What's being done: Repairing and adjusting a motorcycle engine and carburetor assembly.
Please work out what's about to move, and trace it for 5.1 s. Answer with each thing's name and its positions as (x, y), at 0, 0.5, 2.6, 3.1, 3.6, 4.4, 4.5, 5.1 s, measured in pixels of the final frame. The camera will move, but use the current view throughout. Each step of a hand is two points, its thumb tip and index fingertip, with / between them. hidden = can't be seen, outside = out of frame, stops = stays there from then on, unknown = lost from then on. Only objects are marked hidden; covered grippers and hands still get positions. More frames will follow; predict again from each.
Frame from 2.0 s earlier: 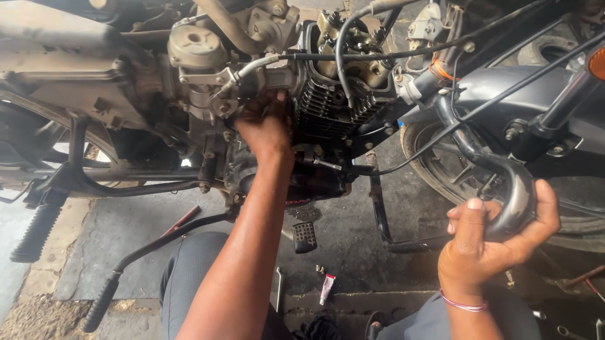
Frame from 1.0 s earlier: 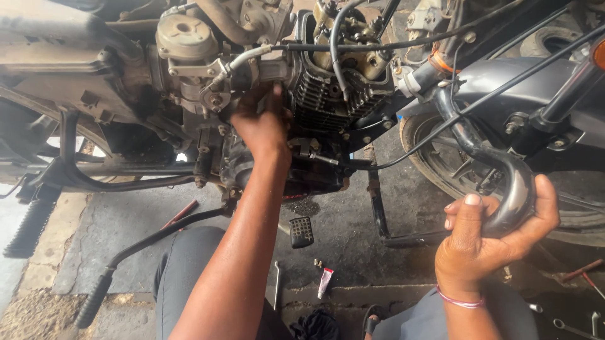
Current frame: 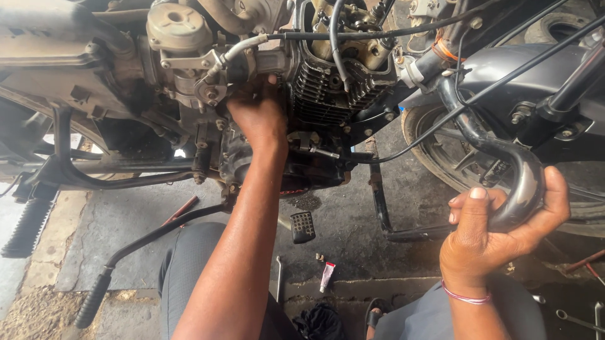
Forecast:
left hand: (272, 77)/(273, 74) (275, 78)/(274, 78) (288, 88)/(292, 91) (287, 90)/(280, 82) (294, 85)/(291, 79) (289, 82)/(285, 81) (286, 90)/(282, 81) (191, 115)/(206, 104)

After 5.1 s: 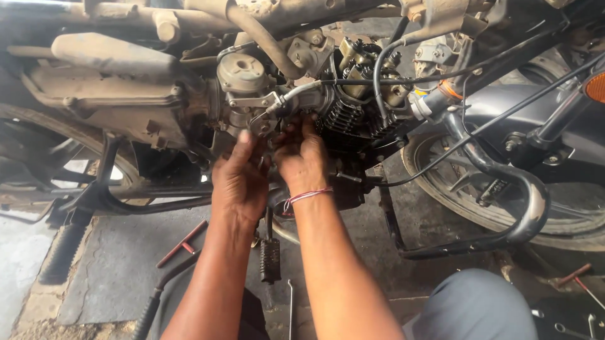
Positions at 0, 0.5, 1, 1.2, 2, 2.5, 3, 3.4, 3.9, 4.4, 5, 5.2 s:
left hand: (243, 135)/(248, 127) (239, 131)/(250, 133) (247, 131)/(257, 131) (250, 133)/(257, 133) (245, 123)/(232, 110) (245, 122)/(231, 108) (245, 124)/(229, 111) (244, 124)/(228, 111) (242, 123)/(221, 105) (240, 125)/(219, 107) (242, 136)/(228, 120) (233, 136)/(211, 114)
right hand: (310, 114)/(302, 117) (307, 114)/(303, 118) (313, 113)/(305, 115) (309, 112)/(305, 113) (309, 114)/(305, 116) (310, 113)/(304, 116) (306, 113)/(304, 112) (309, 114)/(304, 115) (310, 113)/(304, 114) (307, 114)/(303, 116) (312, 127)/(313, 122) (315, 122)/(313, 120)

